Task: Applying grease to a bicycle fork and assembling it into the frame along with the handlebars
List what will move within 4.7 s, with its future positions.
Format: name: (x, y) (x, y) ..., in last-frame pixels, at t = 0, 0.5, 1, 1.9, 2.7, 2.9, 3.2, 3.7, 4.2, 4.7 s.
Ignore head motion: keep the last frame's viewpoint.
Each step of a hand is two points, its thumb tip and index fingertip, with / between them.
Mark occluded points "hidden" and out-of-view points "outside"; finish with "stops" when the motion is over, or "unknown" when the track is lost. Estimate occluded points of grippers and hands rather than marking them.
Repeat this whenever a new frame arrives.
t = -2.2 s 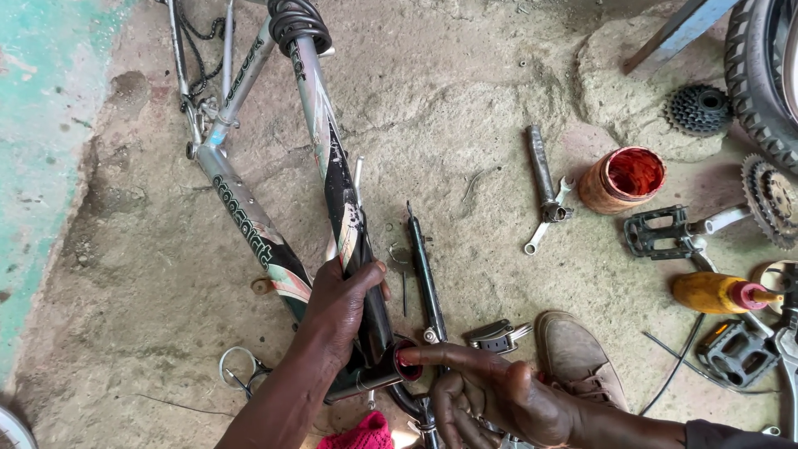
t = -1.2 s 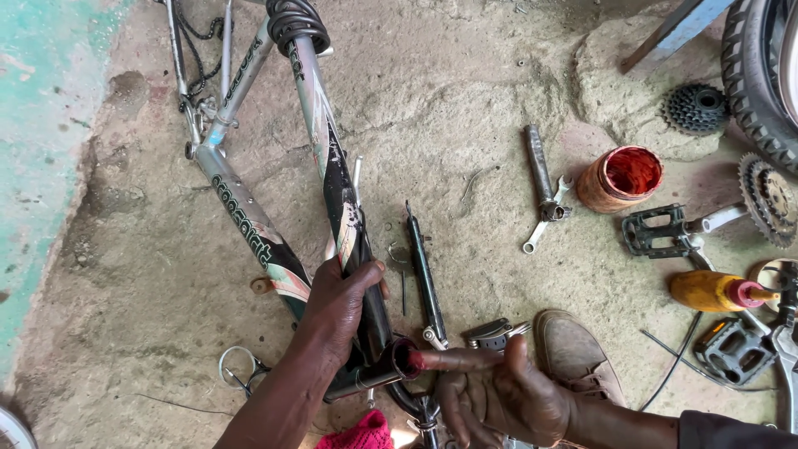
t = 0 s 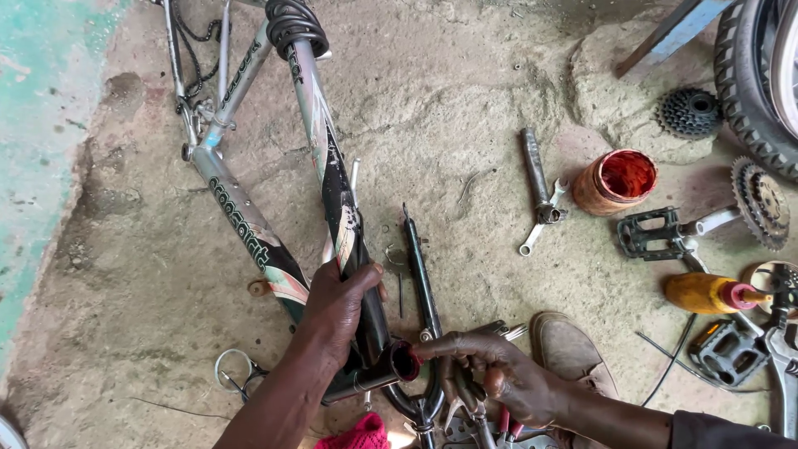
silver and black bicycle frame: (324, 158) (329, 157) (357, 149) (388, 161) (388, 161) (388, 161) (387, 164) (389, 169) (390, 170) (363, 150)
metal ball bearing ring: hidden hidden hidden hidden (440, 293) (465, 295) (479, 321) (465, 340) (466, 338) (449, 343)
left hand: (376, 273)/(377, 276) (381, 272)/(380, 276) (426, 287)/(412, 280) (377, 264)/(394, 270) (435, 298)/(428, 269) (418, 285)/(402, 272) (430, 267)/(423, 280) (424, 267)/(423, 289) (422, 268)/(420, 288) (399, 249)/(414, 274)
right hand: (504, 375)/(418, 358) (519, 365)/(415, 371) (560, 290)/(467, 298) (529, 296)/(471, 296) (448, 297)/(464, 242) (468, 294)/(483, 249) (474, 322)/(484, 287) (458, 342)/(463, 304) (466, 341)/(464, 306) (469, 364)/(464, 302)

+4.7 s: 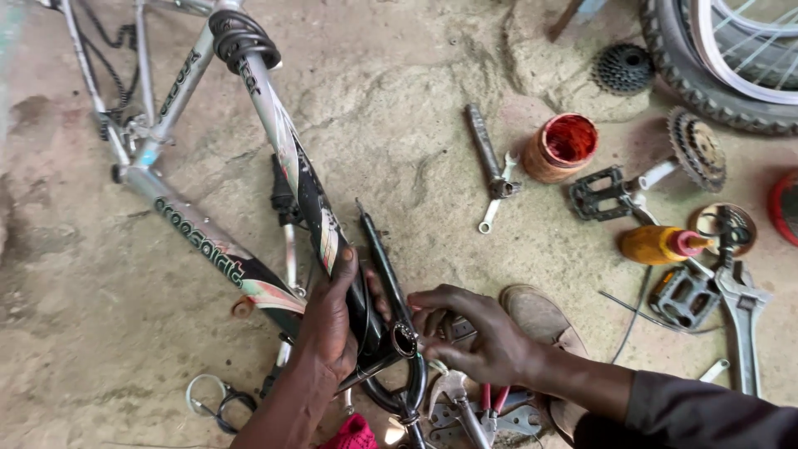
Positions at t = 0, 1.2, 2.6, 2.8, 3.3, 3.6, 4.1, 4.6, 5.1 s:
silver and black bicycle frame: (289, 156) (264, 143) (267, 148) stops
metal ball bearing ring: (404, 338) (387, 352) (387, 353) (386, 353) (387, 353) (388, 353) (387, 352) (389, 352) (390, 345)
left hand: (346, 251)/(365, 274) (288, 247)/(346, 272) stops
right hand: (425, 355)/(414, 295) (499, 434)/(431, 303) (445, 376)/(398, 373) (466, 348)/(394, 366) (467, 325)/(390, 362) (476, 323)/(384, 352) (446, 335)/(382, 360) (464, 335)/(409, 362) (427, 388)/(374, 329)

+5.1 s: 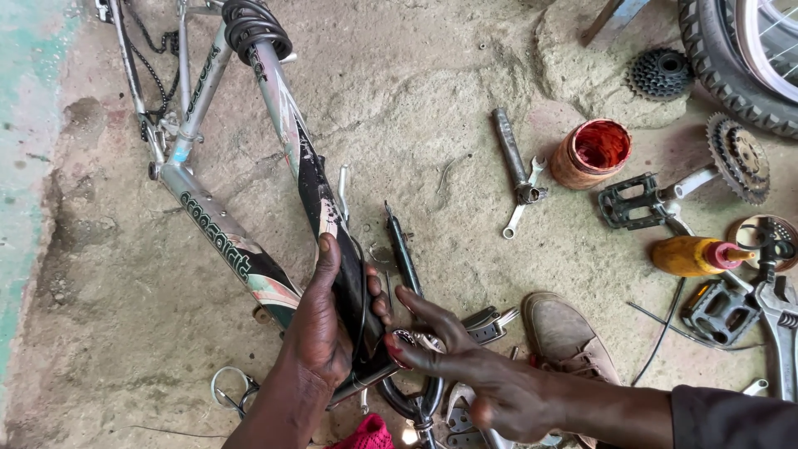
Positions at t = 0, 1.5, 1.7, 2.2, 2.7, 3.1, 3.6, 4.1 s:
right hand: (441, 385)/(391, 323) (509, 354)/(419, 352) (496, 346)/(416, 351) (480, 416)/(409, 342) outside/(405, 338) (469, 441)/(409, 346) (439, 432)/(385, 315) (502, 426)/(409, 340)

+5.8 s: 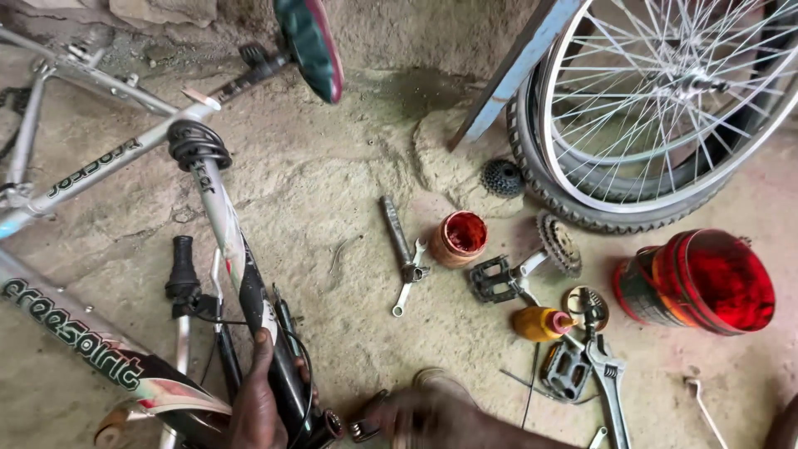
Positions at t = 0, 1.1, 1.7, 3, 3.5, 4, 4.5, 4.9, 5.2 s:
silver and black bicycle frame: (227, 237) (262, 246) stops
jar of red grease: (459, 238) (350, 351) (342, 350) (449, 248) stops
left hand: (259, 334)/(295, 348) (284, 344)/(330, 306) (286, 348)/(314, 316) outside outside outside outside outside (202, 434)/(217, 413)

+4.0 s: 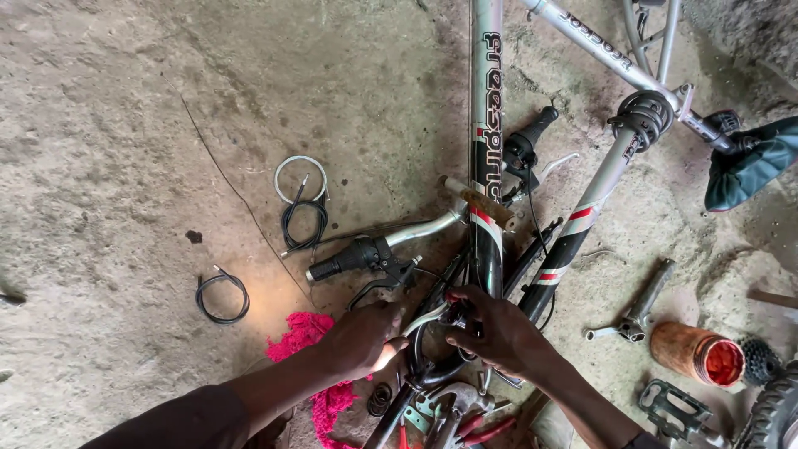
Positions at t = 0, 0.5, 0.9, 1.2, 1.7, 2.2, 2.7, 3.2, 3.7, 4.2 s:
left hand: (400, 346)/(395, 330) (411, 343)/(410, 342) (425, 323)/(431, 320) (464, 248)/(460, 241) (487, 247)/(477, 228) (489, 250)/(469, 211) (489, 249)/(468, 209) (485, 247)/(480, 230) (487, 242)/(479, 237) (488, 241)/(479, 238)
right hand: (451, 339)/(449, 297) (450, 336)/(450, 295) (457, 331)/(459, 283) (467, 346)/(463, 305) (451, 341)/(452, 296) (455, 350)/(452, 309) (453, 346)/(452, 293) (460, 342)/(453, 287) (456, 341)/(450, 296) (451, 346)/(455, 304)

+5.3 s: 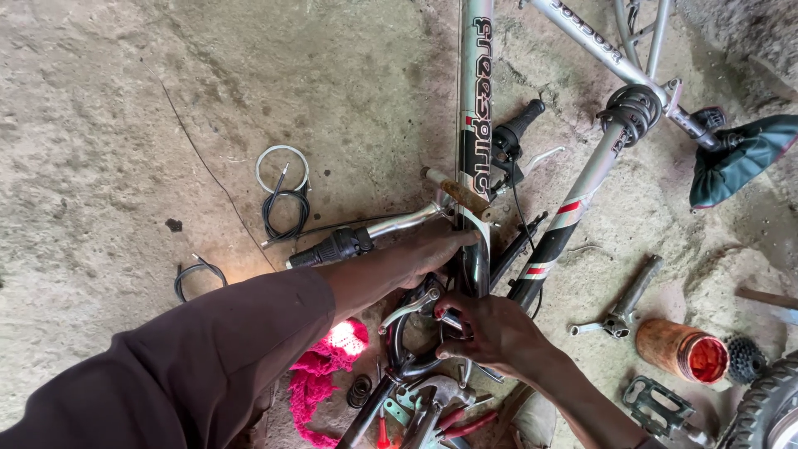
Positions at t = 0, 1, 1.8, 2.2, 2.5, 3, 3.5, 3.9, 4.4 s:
left hand: (478, 236)/(466, 235) (389, 386)/(403, 372) (429, 347)/(438, 337) (450, 324)/(456, 317) (409, 327)/(399, 324) (433, 228)/(447, 200) (494, 241)/(470, 206) (547, 259)/(566, 249) (498, 320)/(512, 309)
right hand: (439, 359)/(440, 314) (510, 339)/(504, 309) (587, 321)/(590, 312) (597, 338)/(594, 317) (602, 338)/(601, 316) (569, 314)/(565, 284) (547, 286)/(529, 268) (689, 355)/(763, 352) outside

